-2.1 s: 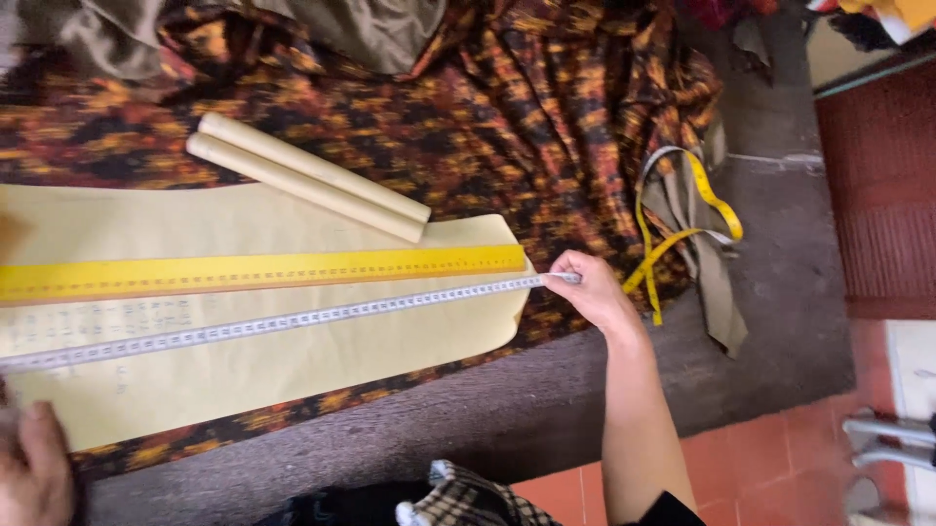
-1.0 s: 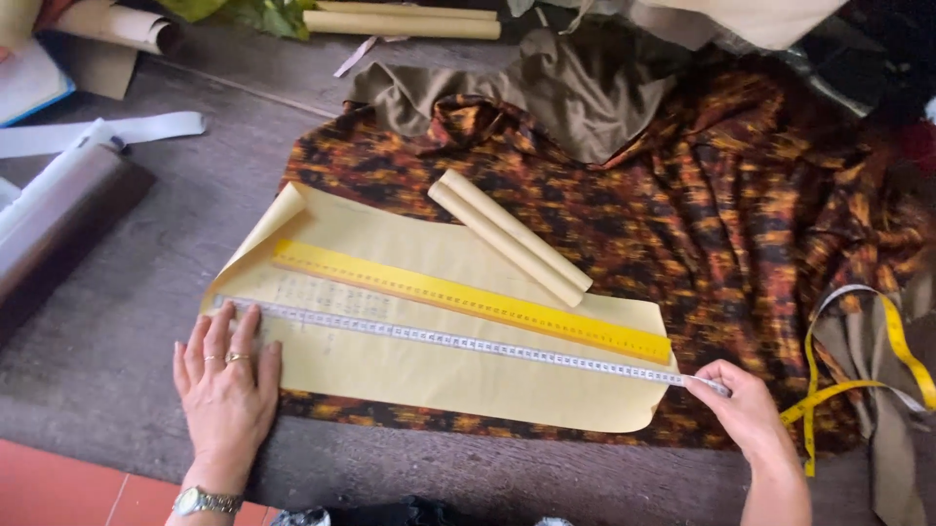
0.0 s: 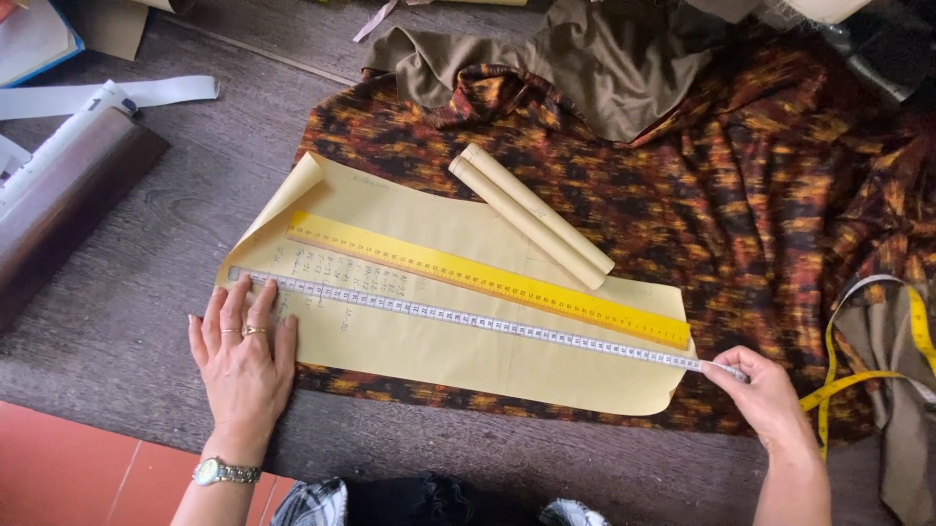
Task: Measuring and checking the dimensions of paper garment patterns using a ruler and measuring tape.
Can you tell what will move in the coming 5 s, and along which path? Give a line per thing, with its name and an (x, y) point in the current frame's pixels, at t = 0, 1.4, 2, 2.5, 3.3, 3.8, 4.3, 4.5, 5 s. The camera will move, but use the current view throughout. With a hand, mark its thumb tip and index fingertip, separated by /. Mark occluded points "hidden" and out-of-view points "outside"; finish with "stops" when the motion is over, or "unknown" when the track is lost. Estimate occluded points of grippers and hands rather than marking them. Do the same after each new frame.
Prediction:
left hand: (290, 321)/(270, 285) (308, 319)/(301, 290) (296, 318)/(295, 293) (300, 323)/(301, 312) (299, 320)/(300, 301) (273, 307)/(242, 288) (245, 291)/(225, 296) (242, 292)/(224, 298) (244, 290)/(217, 293)

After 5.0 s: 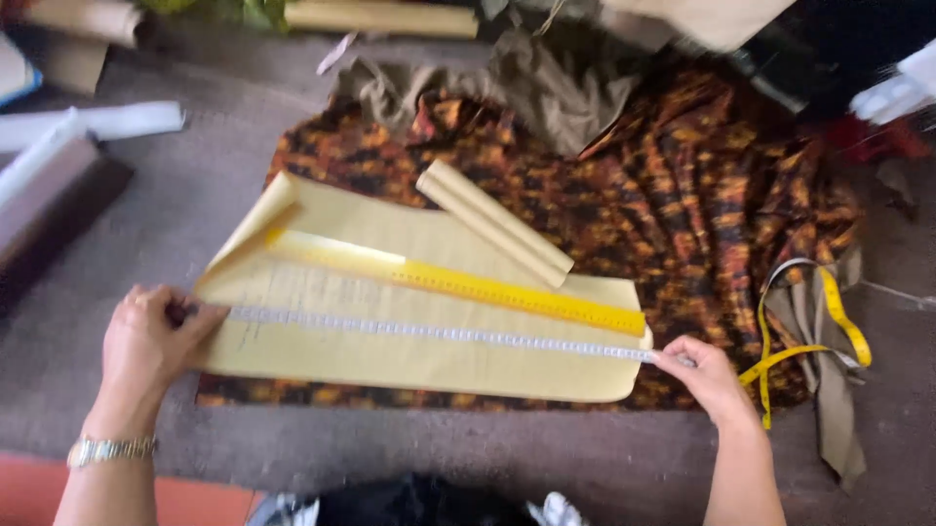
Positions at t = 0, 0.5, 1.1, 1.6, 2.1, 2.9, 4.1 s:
left hand: (222, 315)/(192, 321) (212, 314)/(196, 318) (207, 311)/(194, 313) (206, 311)/(194, 312) (205, 312)/(195, 311) (241, 330)/(226, 310) (278, 347)/(242, 310)
right hand: (654, 356)/(661, 368) (650, 358)/(661, 370) (650, 358)/(660, 370) (651, 359)/(661, 370) (649, 359)/(660, 371) (651, 359)/(661, 372) (649, 394)/(671, 358)

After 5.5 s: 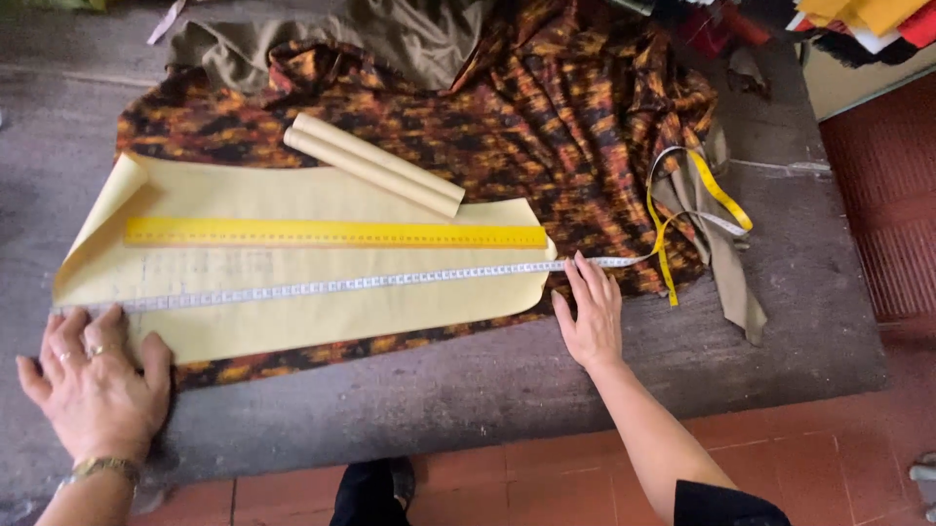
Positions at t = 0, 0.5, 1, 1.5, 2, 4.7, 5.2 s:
white and yellow measuring tape: (439, 276) (438, 279) (433, 279) (432, 276) (433, 274) (418, 275) (416, 272)
right hand: (556, 297)/(565, 263) (556, 299)/(565, 263) (556, 301)/(564, 264) (558, 298)/(566, 261) (562, 293)/(569, 261) (520, 291)/(528, 269) (519, 285)/(532, 262)

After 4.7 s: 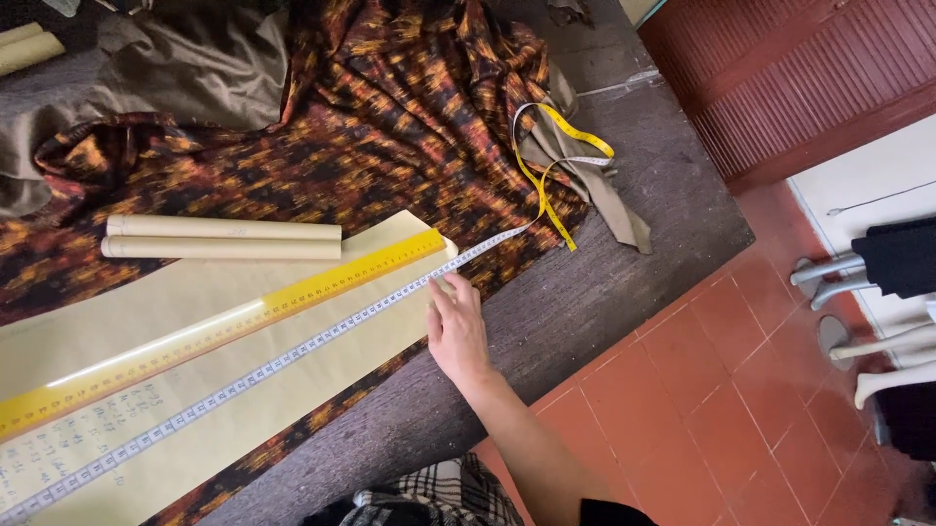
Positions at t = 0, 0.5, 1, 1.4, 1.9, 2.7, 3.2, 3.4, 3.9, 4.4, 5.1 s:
white and yellow measuring tape: (325, 336) (322, 333) (321, 335) (333, 329) (338, 325) (346, 319) (342, 320) stops
right hand: (432, 307)/(432, 283) (429, 301)/(433, 273) (425, 297)/(435, 267) (418, 294)/(438, 261) stops

